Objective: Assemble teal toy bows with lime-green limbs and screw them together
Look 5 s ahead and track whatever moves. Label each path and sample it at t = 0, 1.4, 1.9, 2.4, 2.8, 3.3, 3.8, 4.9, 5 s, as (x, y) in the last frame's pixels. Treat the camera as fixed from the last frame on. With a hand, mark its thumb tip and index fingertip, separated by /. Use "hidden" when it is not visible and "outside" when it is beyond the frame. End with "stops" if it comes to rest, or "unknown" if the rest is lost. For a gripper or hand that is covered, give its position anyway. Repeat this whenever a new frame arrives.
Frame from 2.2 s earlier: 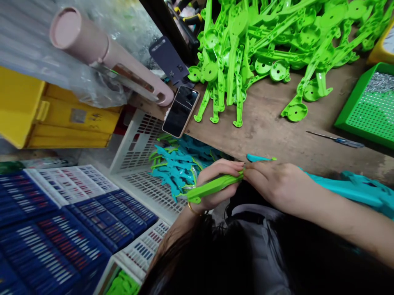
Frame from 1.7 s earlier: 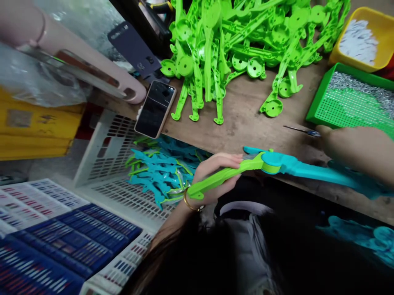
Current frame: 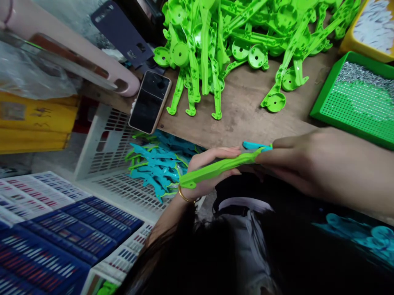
teal toy bow with lime-green limbs: (262, 150) (309, 154) (333, 162) (344, 158) (356, 157) (370, 157) (371, 153) (363, 158) (364, 158)
small clear-handled screwdriver: hidden hidden (246, 131) (243, 134) (248, 129) (264, 123) (256, 121) (247, 124) (247, 124)
left hand: (242, 175)/(240, 158) (241, 172)/(242, 157) (240, 170)/(239, 153) (242, 157)/(242, 149) (244, 153)/(244, 143) (243, 155)/(245, 137) (251, 147)/(252, 138) (232, 149)/(230, 121) (231, 150)/(229, 126)

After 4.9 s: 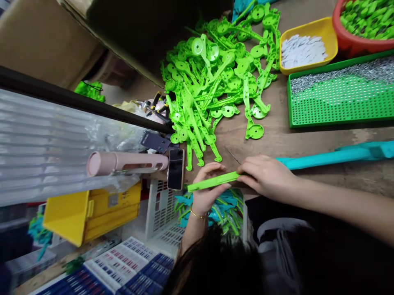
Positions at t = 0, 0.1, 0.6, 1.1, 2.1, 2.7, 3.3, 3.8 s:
teal toy bow with lime-green limbs: (345, 155) (345, 155) (339, 159) (356, 160) (334, 175) (327, 174) (327, 164) (325, 160)
small clear-handled screwdriver: (237, 160) (236, 160) (223, 165) (249, 140) stops
left hand: (230, 185)/(221, 166) (230, 187)/(221, 170) (221, 188)/(215, 180) (245, 185)/(239, 174) (240, 194)/(234, 185) (236, 189)/(221, 189) (244, 196)/(234, 175) (242, 194)/(234, 172)
right hand: (238, 177)/(241, 175) (239, 178)/(241, 175) (225, 191)/(221, 178) (253, 154)/(249, 144) (242, 186)/(237, 175) (241, 185)/(239, 178) (234, 186)/(235, 178) (234, 183)/(235, 176)

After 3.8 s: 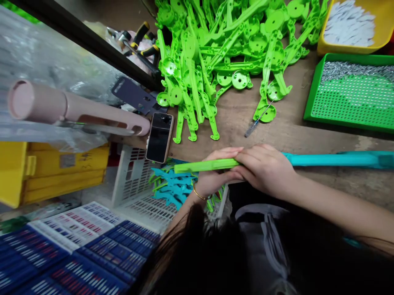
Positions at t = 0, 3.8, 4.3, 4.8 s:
teal toy bow with lime-green limbs: (357, 160) hidden (391, 193) (346, 179)
left hand: (242, 180)/(238, 154) (237, 186)/(231, 174) (249, 169)/(256, 162) (252, 175)/(256, 166)

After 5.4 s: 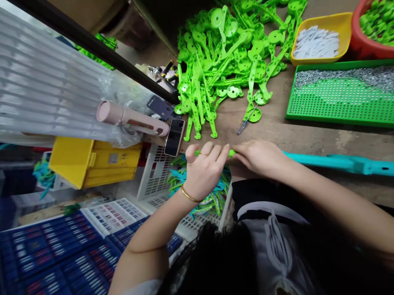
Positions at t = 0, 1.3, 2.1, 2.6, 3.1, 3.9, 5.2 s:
teal toy bow with lime-green limbs: (351, 165) (339, 146) (333, 148) (361, 146) (327, 144) (383, 150) (317, 168)
left hand: (225, 156)/(229, 147) (229, 157)/(235, 149) (236, 158)/(233, 153) (231, 151)/(230, 148) (229, 145)/(234, 141) (242, 150)/(241, 143) (209, 147)/(217, 145)
right hand: (235, 156)/(236, 155) (236, 154)/(240, 155) (238, 155)/(238, 156) (237, 149)/(235, 146) outside outside (356, 180)/(344, 161)

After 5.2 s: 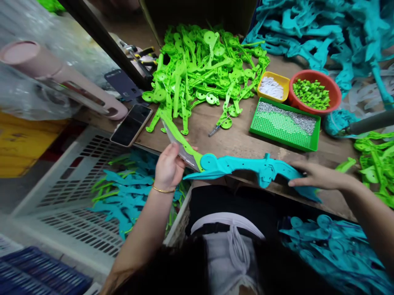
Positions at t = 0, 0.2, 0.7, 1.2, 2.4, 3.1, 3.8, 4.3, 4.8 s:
teal toy bow with lime-green limbs: (265, 170) (268, 163) (257, 108) (256, 153) (252, 156) stops
left hand: (178, 139)/(186, 140) (145, 115)/(163, 119) (177, 125)/(188, 127) (196, 149)/(202, 148) (202, 148)/(204, 147) stops
right hand: (286, 181)/(281, 170) (291, 180)/(287, 171) (278, 143)/(273, 135) (279, 161)/(269, 161) (271, 90)/(271, 91) (270, 74)/(272, 91) (277, 108)/(280, 103) (273, 152)/(273, 151) (282, 159)/(286, 165)

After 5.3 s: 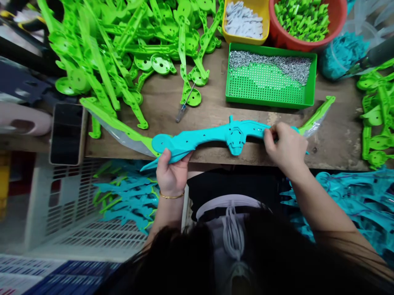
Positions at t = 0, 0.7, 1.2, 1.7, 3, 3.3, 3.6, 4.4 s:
teal toy bow with lime-green limbs: (235, 135) (112, 206) (99, 229) (110, 207) hidden hidden hidden hidden
teal bow half-shell with wires: hidden hidden hidden hidden (350, 183) outside (275, 141) (255, 131)
left hand: (168, 147)/(171, 141) outside/(31, 207) (117, 215)/(122, 213) (162, 179)/(162, 178) (302, 198)/(306, 183) (338, 192)/(326, 189) (229, 139)/(224, 142) (199, 115)/(192, 116)
right hand: (266, 131)/(269, 137) (231, 208)/(232, 170) (169, 229)/(163, 214) (211, 181)/(208, 171) (392, 185)/(389, 177) outside (321, 138)/(316, 132) (295, 135)/(297, 122)

